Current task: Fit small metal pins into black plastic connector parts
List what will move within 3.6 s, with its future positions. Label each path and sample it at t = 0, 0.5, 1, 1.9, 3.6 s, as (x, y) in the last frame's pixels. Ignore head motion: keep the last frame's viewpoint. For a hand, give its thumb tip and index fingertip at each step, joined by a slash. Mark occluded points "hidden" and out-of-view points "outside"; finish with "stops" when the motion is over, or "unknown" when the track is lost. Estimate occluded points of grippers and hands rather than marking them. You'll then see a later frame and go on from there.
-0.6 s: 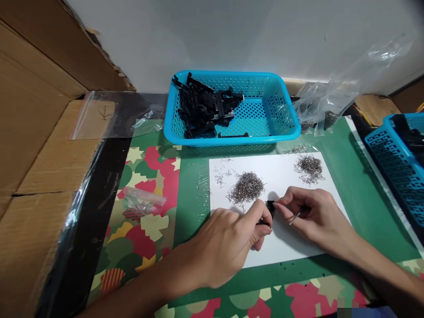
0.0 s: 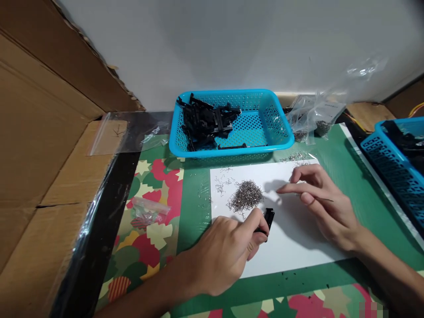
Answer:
black plastic connector: (266, 222) (267, 221) (267, 221) (267, 221) (358, 127)
thin metal pick tool: (314, 197) (291, 194) (288, 194) (286, 196) (382, 107)
left hand: (255, 236)/(260, 240) (255, 238)/(259, 241) (258, 235)/(260, 244) (254, 233)/(258, 239) (214, 178)/(215, 179)
right hand: (304, 194)/(281, 193) (279, 201)/(277, 210) (275, 205)/(277, 215) (274, 205)/(275, 216) (370, 122)/(355, 140)

